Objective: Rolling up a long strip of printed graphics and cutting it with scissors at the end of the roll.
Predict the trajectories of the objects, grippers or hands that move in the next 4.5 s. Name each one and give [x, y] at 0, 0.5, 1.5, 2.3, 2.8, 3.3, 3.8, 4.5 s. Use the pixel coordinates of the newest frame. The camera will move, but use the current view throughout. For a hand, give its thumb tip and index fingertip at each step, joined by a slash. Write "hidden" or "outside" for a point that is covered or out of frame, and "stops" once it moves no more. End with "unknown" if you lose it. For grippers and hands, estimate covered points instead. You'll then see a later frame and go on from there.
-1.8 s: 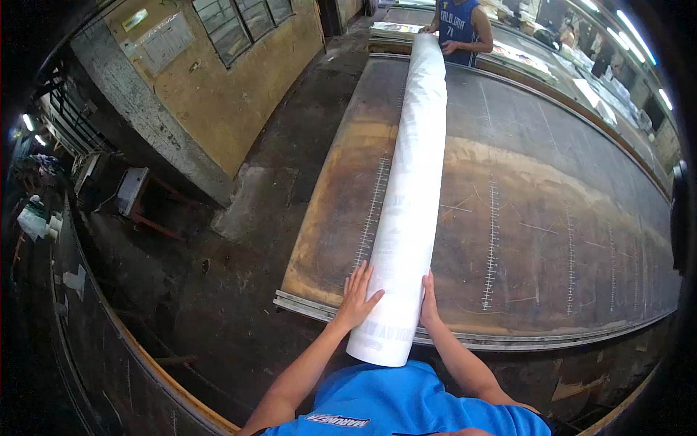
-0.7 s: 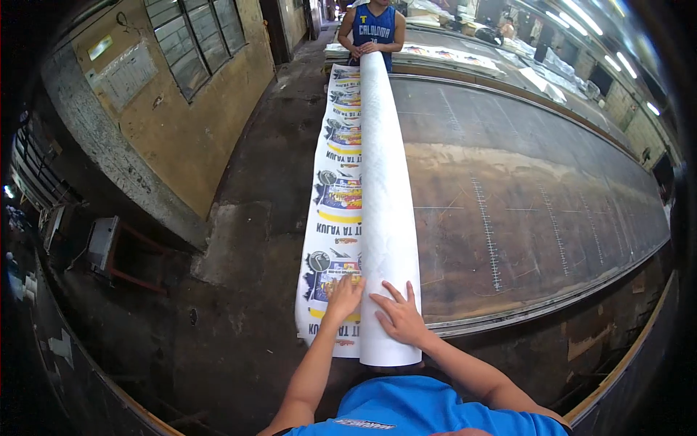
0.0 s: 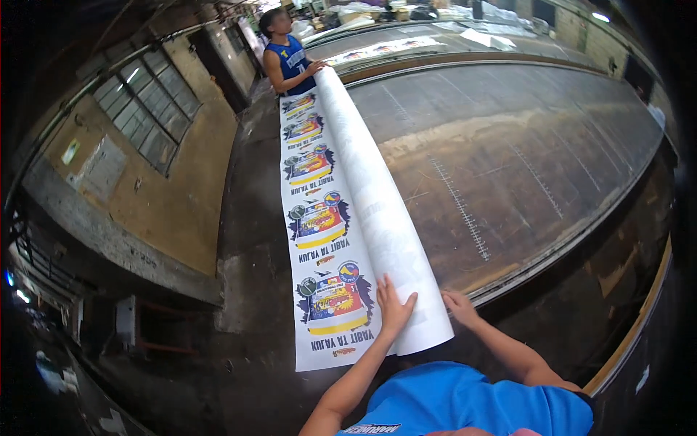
roll of white printed sheet: [376, 213] [438, 182] [552, 158] [592, 147] [610, 140] [618, 135] [627, 132] [641, 133]
left hand: [411, 295]/[384, 279] [513, 273]/[513, 260] [606, 241]/[606, 238] [627, 207]/[626, 198] [625, 201]/[626, 188] [641, 175]/[642, 172] [645, 171]/[645, 167] [650, 167]/[650, 159]
right hand: [445, 300]/[438, 291] [497, 317]/[504, 300] [621, 346]/[629, 344] [619, 353]/[633, 349] [641, 337]/[643, 336] [664, 261]/[667, 259] [664, 268]/[668, 270] [674, 235]/[676, 235]

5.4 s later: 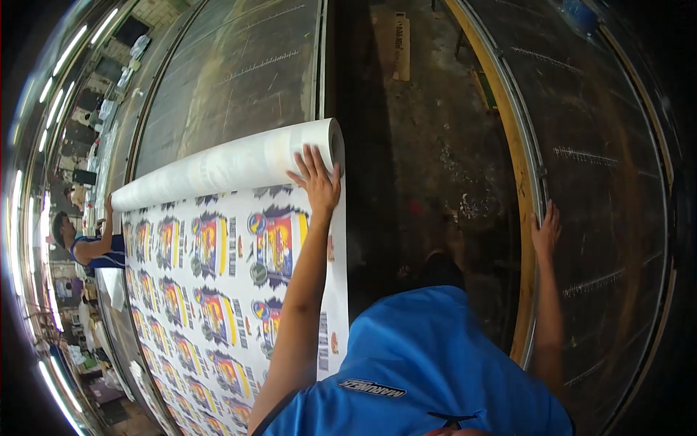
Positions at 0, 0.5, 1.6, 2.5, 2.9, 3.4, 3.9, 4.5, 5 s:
roll of white printed sheet: [223, 171] [240, 70] outside outside outside outside stops
left hand: [335, 164]/[315, 145] [327, 30]/[322, 31] outside outside outside outside outside outside outside
right hand: [535, 214]/[552, 200] [555, 227]/[561, 222] [493, 15]/[501, 15] [495, 13]/[505, 16] outside outside outside outside outside

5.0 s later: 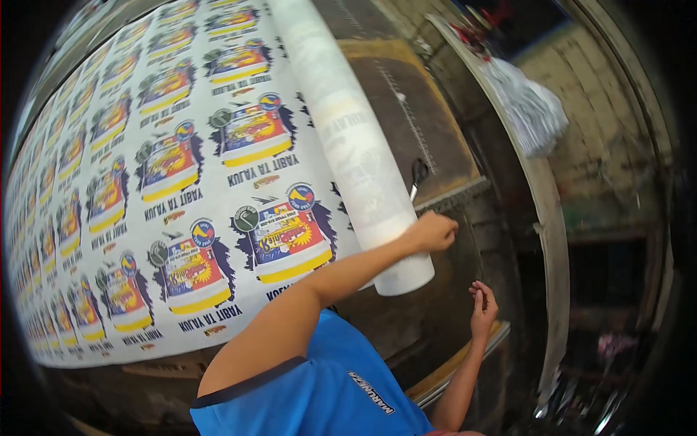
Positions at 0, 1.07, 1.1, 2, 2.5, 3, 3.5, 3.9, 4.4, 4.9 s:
roll of white printed sheet: [340, 136] [219, 172] [218, 172] hidden [34, 216] [36, 198] stops
black-handled scissors: [417, 178] [406, 179] [405, 178] [313, 298] [223, 392] [156, 391] [143, 358] [123, 349] [99, 350] [87, 360]
left hand: [451, 235]/[450, 234] [426, 201]/[421, 200] [426, 200]/[421, 200] outside unknown
right hand: [478, 291]/[475, 284] [421, 171]/[410, 159] [420, 171]/[410, 160] [326, 321]/[307, 311] [255, 399]/[237, 400] [168, 394]/[157, 396] [152, 367]/[148, 362] [128, 361]/[126, 350] [92, 355]/[100, 355] [80, 362]/[86, 362]

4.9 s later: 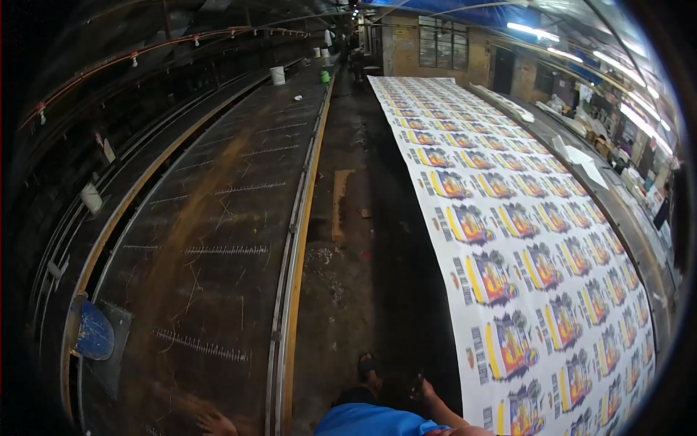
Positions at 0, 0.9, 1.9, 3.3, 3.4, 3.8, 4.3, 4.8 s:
black-handled scissors: [418, 385] [413, 286] [388, 189] [374, 144] [374, 137] [368, 129] [375, 125] [362, 114]
left hand: [215, 404]/[203, 411] [225, 250]/[210, 256] [234, 228]/[225, 235] [278, 143]/[271, 145] [277, 142]/[270, 144] [291, 117]/[284, 117] [297, 108]/[291, 110] [292, 109]/[287, 109]
right hand: [421, 372]/[416, 378] [409, 291]/[413, 290] [390, 193]/[390, 192] [373, 144]/[375, 146] [374, 138]/[376, 138] [368, 130]/[370, 130] [373, 125]/[376, 127] [362, 114]/[362, 115]

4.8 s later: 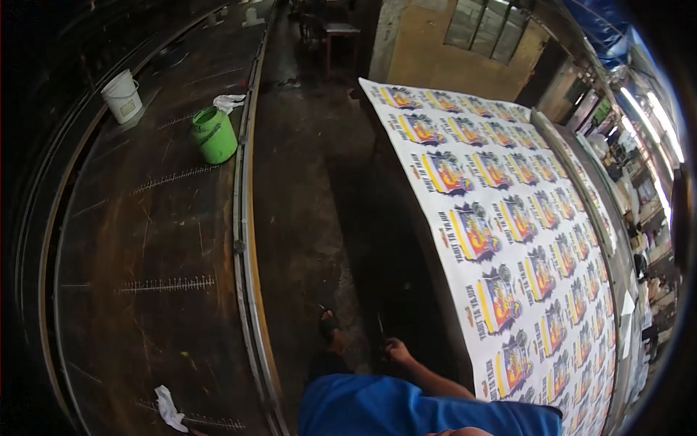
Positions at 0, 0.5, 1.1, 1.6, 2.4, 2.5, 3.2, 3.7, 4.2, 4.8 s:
roll of white printed sheet: [517, 223] [517, 223] [517, 223] [517, 223] [517, 223] [517, 223] [504, 193] [502, 183] [480, 165] [467, 163]
black-handled scissors: [384, 338] [395, 264] [378, 258] [365, 226] [363, 191] [368, 191] [323, 180] [332, 168] [363, 111] [368, 104]
left hand: [181, 422]/[173, 431] [159, 258]/[161, 254] [295, 34]/[300, 41] outside [375, 90]/[372, 96] [368, 101]/[363, 113] [375, 108]/[371, 115] [373, 106]/[372, 112] [375, 101]/[377, 106] [373, 100]/[367, 105]
right hand: [386, 349]/[384, 340] [391, 273]/[394, 269] [375, 255]/[378, 256] [364, 221]/[369, 225] [370, 184]/[369, 194] [376, 185]/[371, 197] [328, 175]/[321, 183] [334, 163]/[329, 171] [356, 108]/[356, 113] [364, 99]/[369, 108]

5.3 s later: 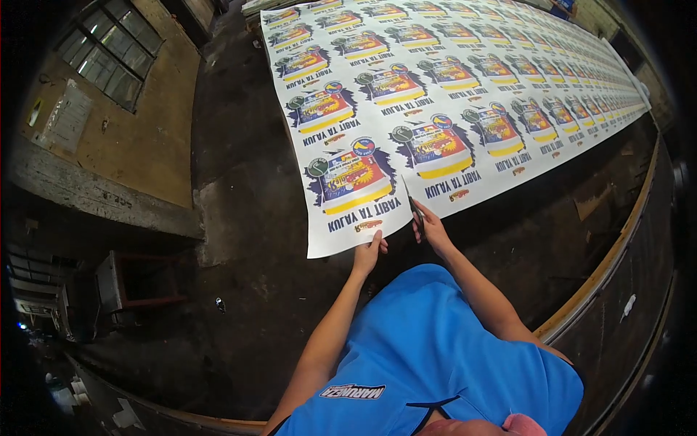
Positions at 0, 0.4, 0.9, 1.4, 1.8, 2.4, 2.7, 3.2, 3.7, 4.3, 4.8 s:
roll of white printed sheet: [446, 98] [436, 89] [417, 88] [410, 83] [421, 91] [421, 91] [477, 84] [486, 85] [478, 88] [463, 68] [439, 66]
black-handled scissors: [415, 210] [394, 157] [364, 108] [340, 65] [383, 94] [509, 164] [520, 215] [506, 196] [477, 150] [429, 90] [396, 51]
left hand: [379, 230]/[384, 241] [378, 243]/[381, 253] [377, 259]/[378, 265] [383, 259]/[389, 266] [376, 250]/[385, 263] [426, 230]/[423, 232] [460, 189]/[457, 191] [462, 184]/[464, 195] [463, 193]/[463, 198] [469, 210]/[468, 217] [469, 217]/[471, 225]
right hand: [416, 216]/[413, 202] [395, 157]/[391, 149] [366, 108]/[361, 102] [339, 63]/[336, 60] [386, 96]/[380, 87] [511, 168]/[508, 157] [524, 220]/[516, 218] [509, 201]/[501, 192] [478, 149]/[472, 143] [425, 86]/[422, 85] [392, 47]/[390, 46]

